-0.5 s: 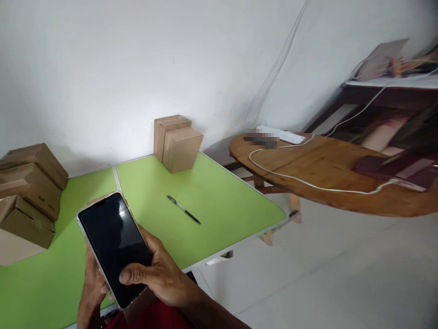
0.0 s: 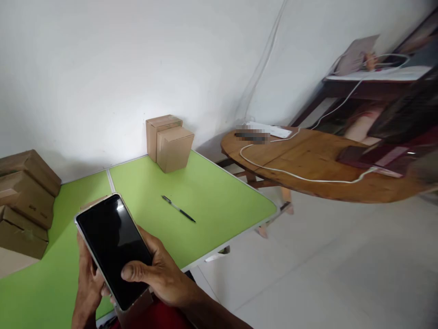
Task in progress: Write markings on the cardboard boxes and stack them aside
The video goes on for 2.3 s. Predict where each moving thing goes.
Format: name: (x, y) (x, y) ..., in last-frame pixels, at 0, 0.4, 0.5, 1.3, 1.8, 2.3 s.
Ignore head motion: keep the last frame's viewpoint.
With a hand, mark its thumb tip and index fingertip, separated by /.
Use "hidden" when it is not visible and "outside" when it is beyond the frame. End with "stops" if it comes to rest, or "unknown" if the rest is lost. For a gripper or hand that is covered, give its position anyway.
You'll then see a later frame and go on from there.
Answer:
black smartphone: (115, 250) (154, 221) (157, 219) (158, 222) stops
tall cardboard box with white label: hidden (111, 256) (112, 254) (104, 256) (95, 239) (119, 178)

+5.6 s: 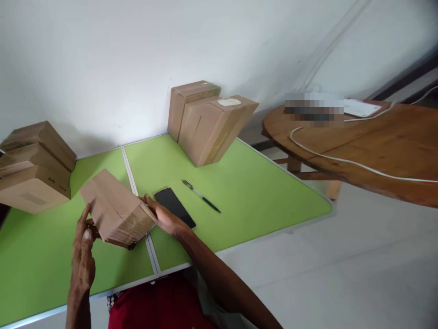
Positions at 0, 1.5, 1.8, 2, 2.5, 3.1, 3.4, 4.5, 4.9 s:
black and clear pen: (201, 196) (201, 196) (201, 196) (201, 196) (201, 196) (202, 188) (204, 181) (208, 213) (227, 164)
taped cardboard box with torn corner: (118, 209) (115, 211) (126, 219) (131, 235) (149, 233) (148, 230) (149, 231) (144, 235) (145, 233)
left hand: (85, 228)/(88, 206) (79, 223)/(95, 213) (112, 242)/(95, 220) (112, 236)/(89, 208) (136, 209)/(124, 195) (143, 200)/(118, 192) (143, 202)/(118, 193) (126, 211)/(122, 200) (124, 210)/(121, 199)
right hand: (144, 191)/(129, 203) (142, 197)/(133, 188) (137, 203)/(131, 176) (140, 216)/(128, 189) (148, 203)/(137, 189) (199, 195)/(201, 191) (192, 190)/(201, 199) (154, 217)/(149, 218) (195, 172)/(188, 176)

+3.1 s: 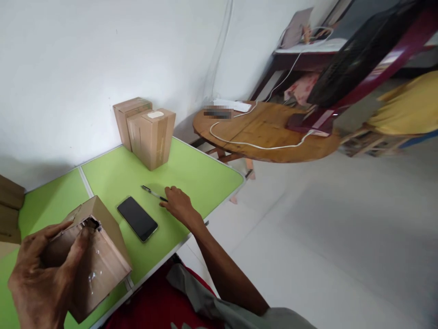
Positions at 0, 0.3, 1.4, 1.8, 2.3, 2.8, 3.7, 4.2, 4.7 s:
black and clear pen: (157, 195) (150, 191) (134, 223) (156, 173) (145, 196) (145, 199) stops
black smartphone: (138, 218) (138, 218) (138, 218) (138, 218) (138, 218) (134, 219) (92, 310) (105, 292) (138, 221)
taped cardboard box with torn corner: (92, 259) (93, 259) (94, 263) (94, 261) (95, 260) (93, 262) (76, 288) (80, 281) (91, 264)
left hand: (88, 228)/(67, 226) (88, 230)/(66, 226) (74, 245)/(73, 233) (71, 244)/(71, 233) (75, 241)/(70, 232) (72, 244)/(67, 233) (65, 255)/(68, 240) (66, 255)/(67, 239) (67, 247)/(64, 234)
right hand: (158, 201)/(158, 197) (146, 200)/(155, 206) (97, 242)/(95, 245) (140, 185)/(137, 190) (155, 199)/(150, 200) (134, 243)/(141, 217) outside/(102, 262) (134, 305)/(107, 267) (139, 214)/(146, 223)

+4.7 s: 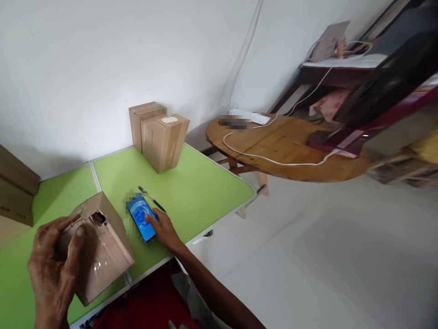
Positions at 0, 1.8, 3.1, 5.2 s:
taped cardboard box with torn corner: (97, 249) (197, 167) (186, 161) (186, 161)
printed cardboard box with round hole: (14, 212) hidden outside (96, 244)
left hand: (79, 229)/(77, 218) (193, 170)/(187, 161) outside (79, 234)/(70, 228)
right hand: (144, 212)/(150, 221) (182, 195)/(212, 184) (19, 242)/(39, 217) (100, 218)/(107, 209)

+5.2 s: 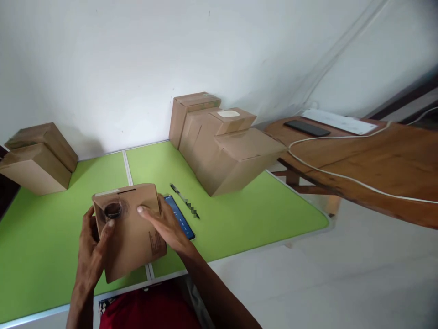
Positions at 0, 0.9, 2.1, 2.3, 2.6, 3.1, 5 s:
black and clear pen: (185, 201) hidden (148, 223) (158, 221) (153, 203) (188, 192) (182, 203)
black smartphone: (179, 218) (179, 218) (179, 218) (179, 218) (179, 218) (179, 218) (181, 226)
printed cardboard box with round hole: (130, 230) (121, 230) (129, 236) (129, 237) (128, 237) (121, 236) hidden
left hand: (114, 216)/(102, 207) (111, 214)/(96, 213) (124, 232)/(101, 208) (124, 233)/(100, 209) (123, 232)/(97, 209) (116, 230)/(101, 220) unknown
right hand: (136, 205)/(140, 197) (161, 194)/(169, 184) (118, 226)/(115, 225) (129, 224)/(129, 228) (122, 207)/(120, 207) (191, 202)/(191, 204) (179, 235)/(179, 224)

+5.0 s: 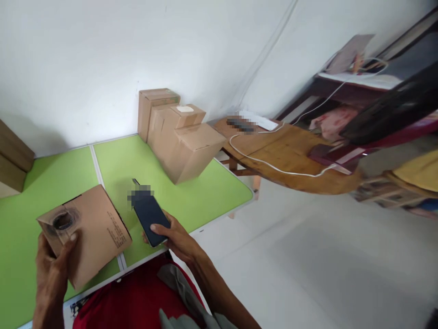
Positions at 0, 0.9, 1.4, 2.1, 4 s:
black smartphone: (150, 217) (116, 229) (129, 215) (130, 196) hidden
printed cardboard box with round hole: hidden (115, 221) (81, 230) (81, 231) (95, 205)
right hand: (146, 225)/(148, 215) (117, 246)/(110, 218) (132, 220)/(126, 212) (132, 200)/(134, 195) (132, 214)/(139, 181)

